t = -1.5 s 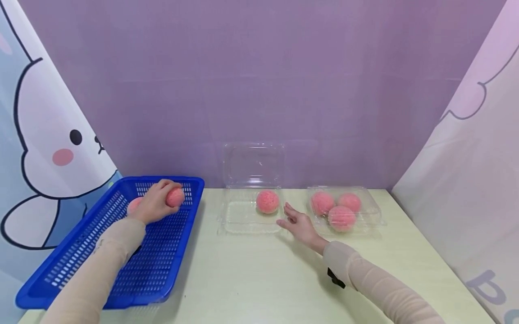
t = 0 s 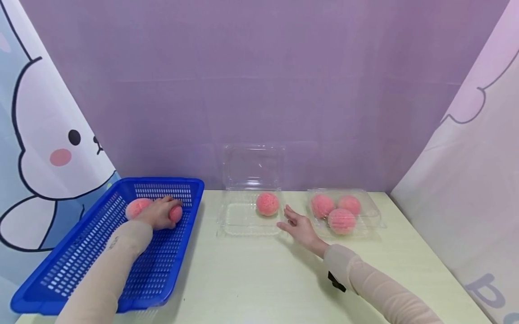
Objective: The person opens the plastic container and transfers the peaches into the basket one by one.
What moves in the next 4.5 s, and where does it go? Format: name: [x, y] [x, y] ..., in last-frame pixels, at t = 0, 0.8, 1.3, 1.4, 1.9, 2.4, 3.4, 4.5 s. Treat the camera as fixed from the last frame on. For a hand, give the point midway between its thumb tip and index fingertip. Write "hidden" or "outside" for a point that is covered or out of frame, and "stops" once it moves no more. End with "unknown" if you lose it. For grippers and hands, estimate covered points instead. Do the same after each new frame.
left hand: [176, 214] [177, 213] [178, 213] [178, 213] [179, 209] [184, 206] [235, 195] [274, 203]

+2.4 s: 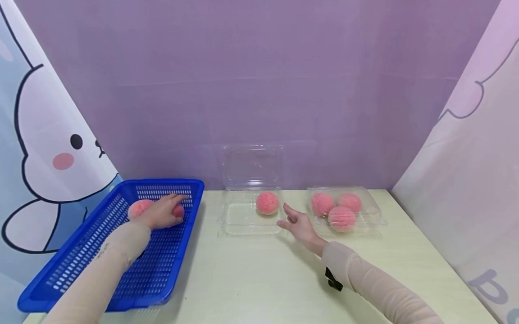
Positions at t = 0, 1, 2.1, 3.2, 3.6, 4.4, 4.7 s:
left hand: [184, 207] [234, 195] [274, 203] [265, 207] [265, 209] [266, 209] [269, 203]

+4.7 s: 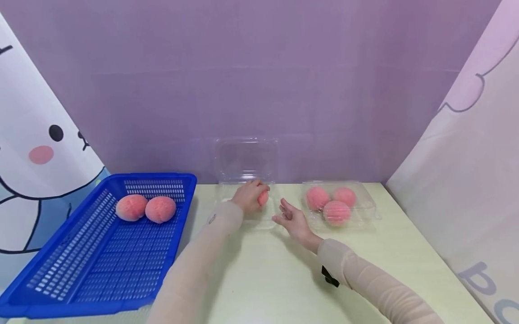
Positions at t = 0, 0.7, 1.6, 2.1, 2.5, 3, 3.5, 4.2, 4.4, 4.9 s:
pink peach: [259, 196] [256, 187] [218, 190] [187, 196] [169, 204] [140, 216] [123, 231] stops
left hand: [264, 198] [262, 192] [224, 193] [196, 196] [175, 203] [148, 218] [132, 232] stops

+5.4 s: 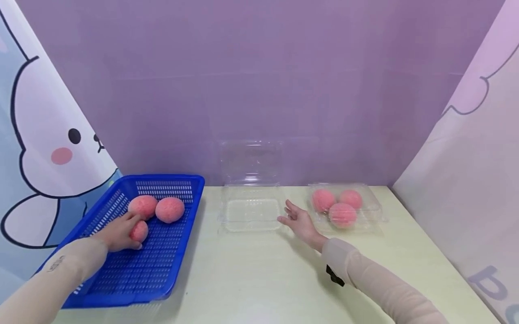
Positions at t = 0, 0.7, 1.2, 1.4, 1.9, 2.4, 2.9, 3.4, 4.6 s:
clear plastic clamshell container: [345, 206] [345, 206] [345, 206] [345, 206] [345, 206] [345, 206] [345, 206] [344, 207] [326, 207]
pink peach: [324, 201] [324, 201] [324, 201] [324, 201] [324, 201] [324, 201] [324, 201] [324, 201] [306, 201]
left hand: [144, 231] [139, 231] [141, 224] [151, 219] [203, 245] [275, 247] [303, 222] [325, 216] [305, 218]
right hand: [281, 209] [280, 208] [282, 207] [285, 211] [302, 229] [339, 234] [380, 216] [378, 210] [354, 211]

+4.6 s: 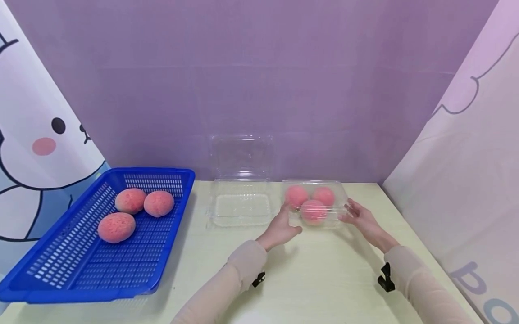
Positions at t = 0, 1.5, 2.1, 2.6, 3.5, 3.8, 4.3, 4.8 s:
left hand: [295, 214] [304, 206] [307, 207] [304, 207] [305, 206] [319, 208] [333, 211] [337, 211]

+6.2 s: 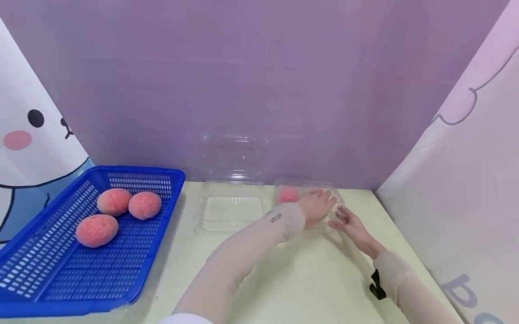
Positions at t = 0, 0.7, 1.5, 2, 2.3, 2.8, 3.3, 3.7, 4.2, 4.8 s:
left hand: [328, 206] [296, 182] [280, 161] [276, 171] [272, 175] [272, 178] [276, 186] [285, 197] stops

